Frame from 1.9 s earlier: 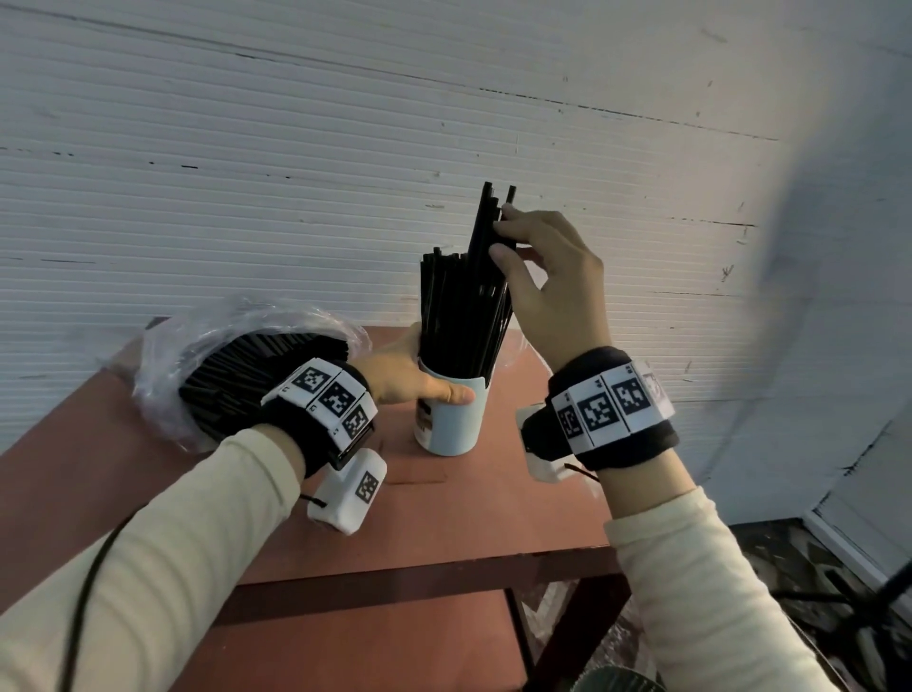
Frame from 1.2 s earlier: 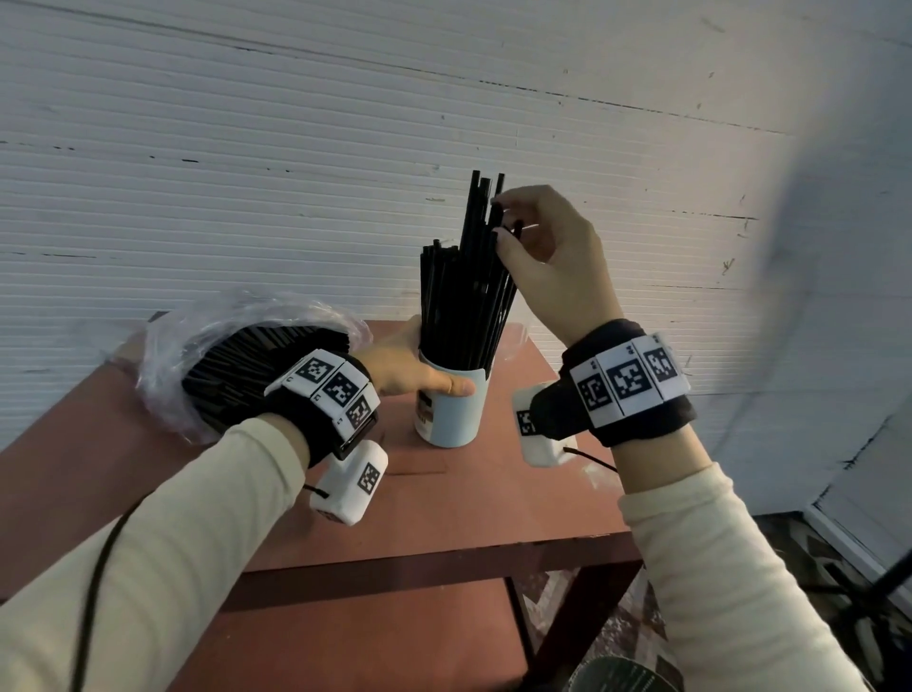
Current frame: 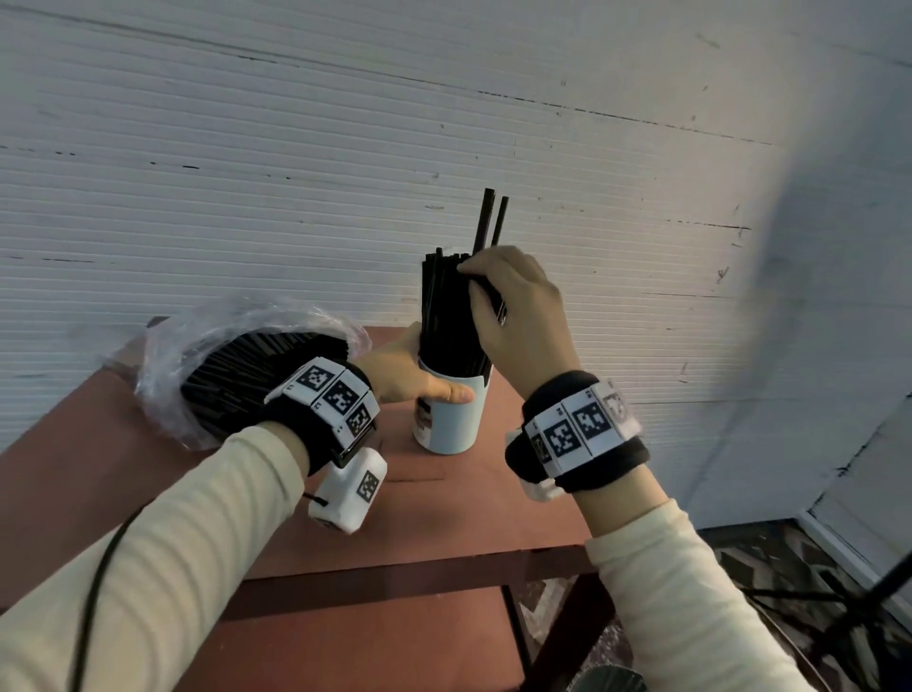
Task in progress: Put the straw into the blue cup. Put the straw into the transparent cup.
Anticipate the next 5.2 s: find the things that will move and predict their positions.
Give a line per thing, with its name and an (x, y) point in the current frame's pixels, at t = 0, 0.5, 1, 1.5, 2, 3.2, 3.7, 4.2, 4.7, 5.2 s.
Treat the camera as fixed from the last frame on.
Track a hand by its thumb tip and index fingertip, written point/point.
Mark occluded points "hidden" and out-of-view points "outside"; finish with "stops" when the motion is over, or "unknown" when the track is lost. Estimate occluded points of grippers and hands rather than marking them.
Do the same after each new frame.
light blue cup: (450, 414) (450, 413) (449, 413) (450, 414) (450, 411) (368, 343) (363, 331) stops
transparent plastic cup: hidden hidden hidden hidden hidden (426, 292) (426, 292) (426, 292) (429, 299) (440, 305)
bunch of black straws: (476, 314) (480, 314) (474, 327) (469, 335) hidden hidden hidden hidden hidden hidden
left hand: (472, 395)/(452, 332) (468, 396)/(458, 340) (474, 395)/(457, 333) (475, 394)/(463, 338) (403, 333)/(393, 278) (230, 331)/(243, 305) (255, 344)/(257, 312) (260, 333)/(262, 303) stops
right hand: (479, 280)/(463, 268) (491, 217)/(481, 187) (472, 267)/(463, 244) (459, 288)/(460, 259) (470, 308)/(523, 246) (366, 307)/(399, 306) (382, 304)/(425, 284) (417, 308)/(481, 296) (422, 300)/(472, 289) (440, 302)/(482, 292)

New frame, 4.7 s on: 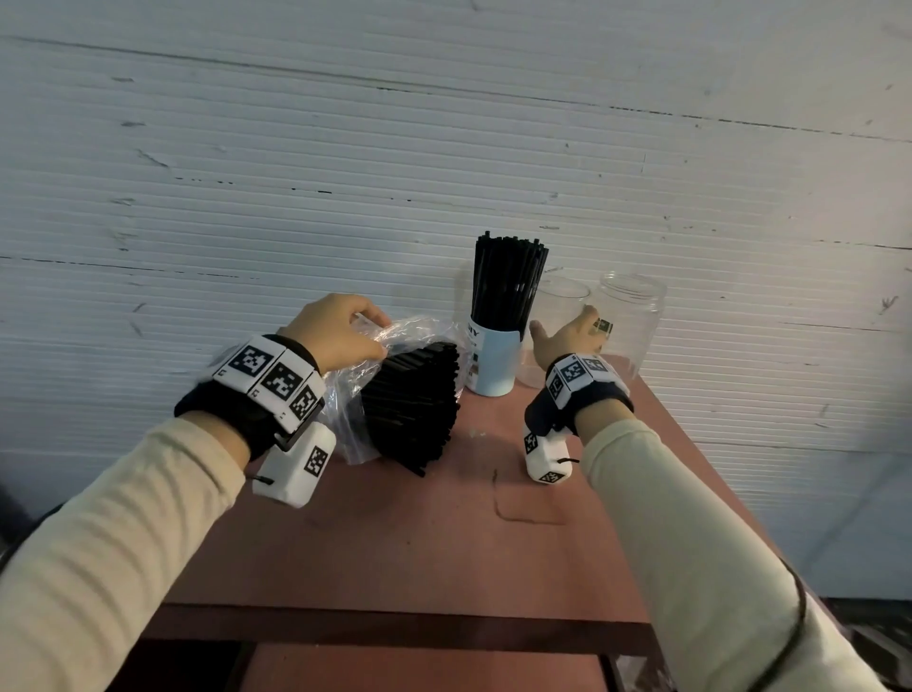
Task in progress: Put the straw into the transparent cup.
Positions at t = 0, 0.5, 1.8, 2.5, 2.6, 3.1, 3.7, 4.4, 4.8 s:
transparent plastic cup: (554, 328) (567, 336) (515, 432) (536, 399) stops
bunch of black straws: hidden hidden hidden (331, 407) (329, 405) (352, 402) (447, 426) (440, 388) (434, 390)
left hand: (386, 352)/(392, 325) (382, 354)/(394, 327) (287, 382)/(329, 351) (301, 351)/(338, 317) (301, 350)/(339, 316) (315, 351)/(342, 318) (463, 417)/(474, 367) (452, 366)/(441, 370) (450, 374)/(438, 374)
right hand: (535, 324)/(587, 314) (556, 329)/(601, 319) (459, 346)/(470, 316) (362, 394)/(338, 368) (367, 388)/(343, 369) (385, 375)/(364, 360) (475, 393)/(451, 373) (480, 424)/(488, 396) (483, 402)/(479, 412)

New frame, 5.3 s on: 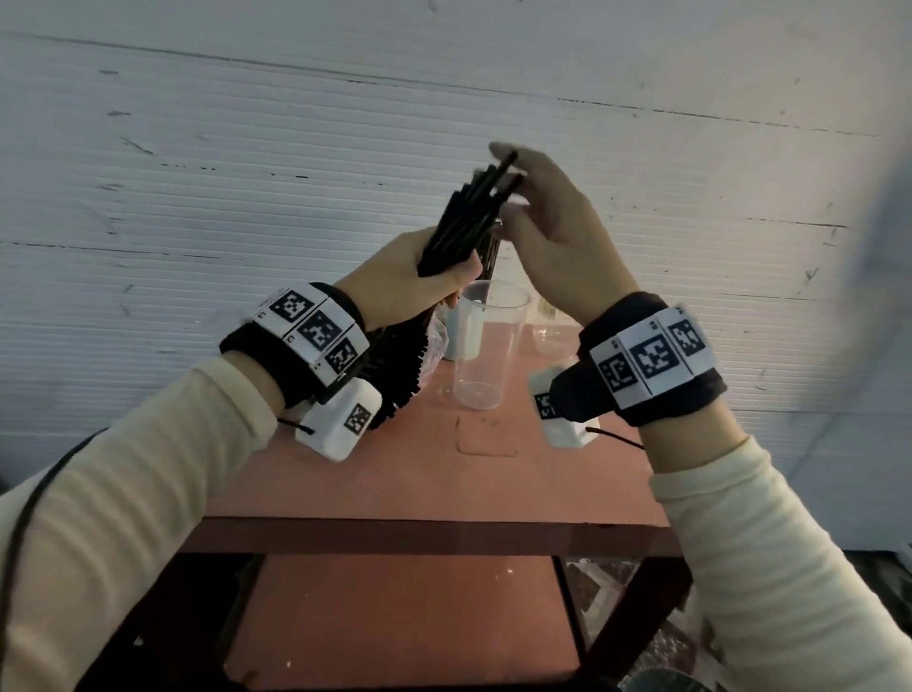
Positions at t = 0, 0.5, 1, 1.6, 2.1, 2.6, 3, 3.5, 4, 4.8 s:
transparent plastic cup: (487, 345) (487, 345) (487, 345) (487, 345) (491, 344) (517, 360) (515, 359) (510, 369) stops
bunch of black straws: (445, 257) (479, 360) (471, 372) (507, 325) (596, 176) (529, 306) (505, 327) stops
bunch of black straws: hidden hidden hidden hidden hidden hidden hidden hidden (332, 357) (355, 351)
left hand: (478, 259)/(470, 273) (518, 363)/(509, 358) (511, 410)/(502, 408) (546, 373)/(530, 376) (522, 328)/(468, 274) (544, 339)/(504, 290) (538, 344)/(487, 280) (353, 288)/(364, 269) (302, 335)/(324, 310) (309, 328)/(324, 296)
right hand: (508, 211)/(486, 158) (464, 287)/(451, 253) (455, 314)/(448, 292) (467, 324)/(479, 324) (550, 167)/(571, 183) (490, 295)/(524, 308) (499, 265)/(525, 236) (389, 309)/(383, 309) (327, 364)/(330, 348) (357, 367)/(337, 359)

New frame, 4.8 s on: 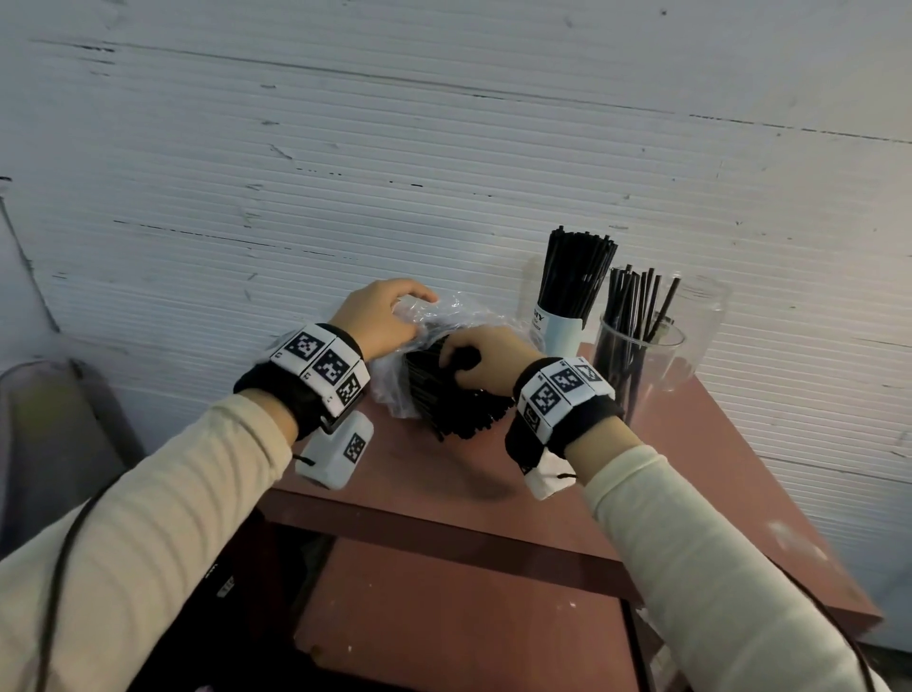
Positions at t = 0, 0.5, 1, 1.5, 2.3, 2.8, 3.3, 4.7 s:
transparent plastic cup: (631, 371) (631, 371) (631, 371) (631, 371) (631, 371) (632, 380) stops
bunch of black straws: (459, 358) (498, 353) (586, 324) (585, 337) (583, 386) (623, 386) (798, 211) (632, 348)
left hand: (419, 330)/(436, 301) (490, 379)/(500, 311) (612, 351)/(595, 348) (631, 350)/(617, 354) (626, 423)/(614, 424) (665, 445)/(644, 456) (695, 355)/(600, 261) (680, 370)/(612, 301)
right hand: (460, 373)/(441, 364) (542, 379)/(517, 371) (636, 285)/(621, 230) (604, 273)/(589, 251) (589, 322)/(581, 292) (593, 392)/(580, 356) (761, 200)/(764, 206) (654, 267)/(650, 236)

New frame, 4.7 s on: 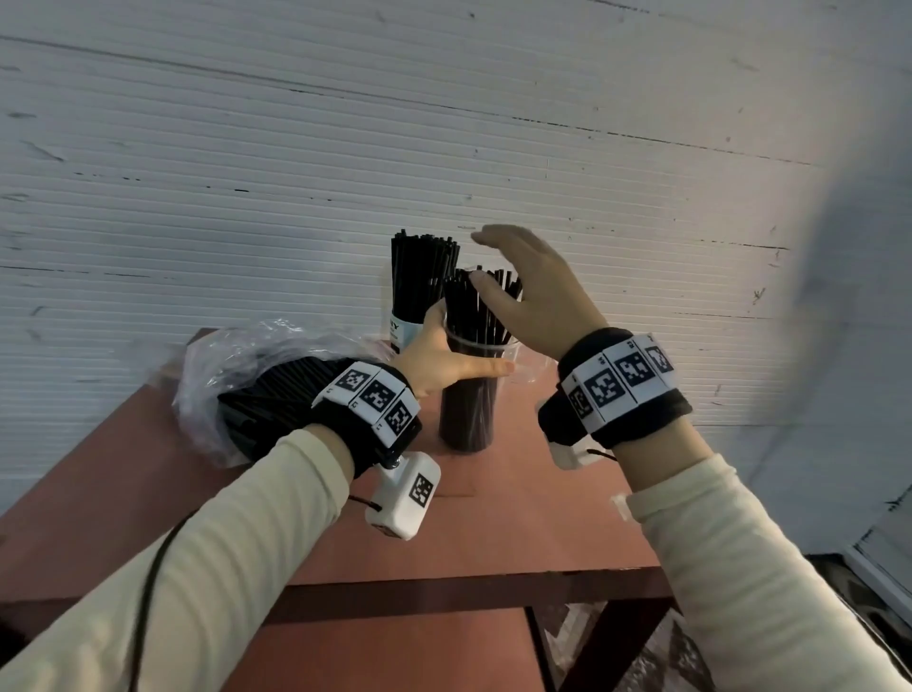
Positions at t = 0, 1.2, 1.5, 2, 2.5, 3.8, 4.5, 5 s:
transparent plastic cup: (472, 392) (443, 392) (443, 392) (443, 392) (443, 392) (443, 392) (463, 393) (474, 393)
bunch of black straws: hidden (287, 391) (274, 393) (284, 394) (344, 381) (415, 390) (459, 381) (584, 221)
left hand: (518, 367)/(457, 303) (226, 373)/(266, 342) (215, 364)/(252, 330) (226, 364)/(255, 328) (242, 366)/(256, 316) (465, 393)/(461, 390) (496, 431)/(471, 444) (531, 360)/(439, 273)
right hand: (477, 269)/(473, 237) (262, 395)/(268, 388) (260, 398)/(256, 379) (274, 409)/(255, 396) (347, 406)/(314, 393) (381, 318)/(379, 278) (406, 390)/(407, 381) (544, 212)/(556, 229)

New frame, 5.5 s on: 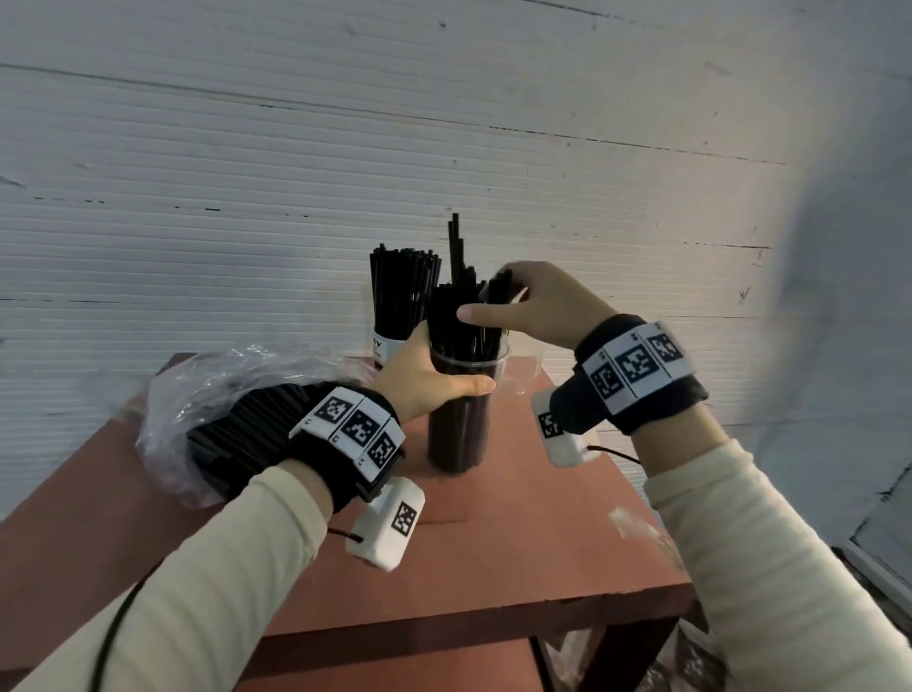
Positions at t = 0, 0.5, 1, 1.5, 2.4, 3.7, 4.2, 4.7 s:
transparent plastic cup: (462, 410) (461, 412) (457, 412) (439, 430) stops
bunch of black straws: (473, 350) (468, 366) (467, 368) hidden hidden hidden hidden hidden
bunch of black straws: hidden hidden hidden hidden (255, 428) (354, 409) (422, 364) (401, 420)
left hand: (491, 380)/(458, 324) (491, 379)/(456, 328) (494, 381)/(434, 315) (241, 345)/(255, 316) (193, 388)/(238, 355) (364, 444)/(375, 385) (466, 384)/(453, 394) (450, 443)/(448, 434)
right hand: (461, 305)/(481, 298) (461, 270)/(449, 273) (466, 270)/(459, 243) (295, 392)/(289, 389) (262, 445)/(229, 431) (380, 447)/(344, 432) (415, 258)/(397, 203) (343, 357)/(334, 309)

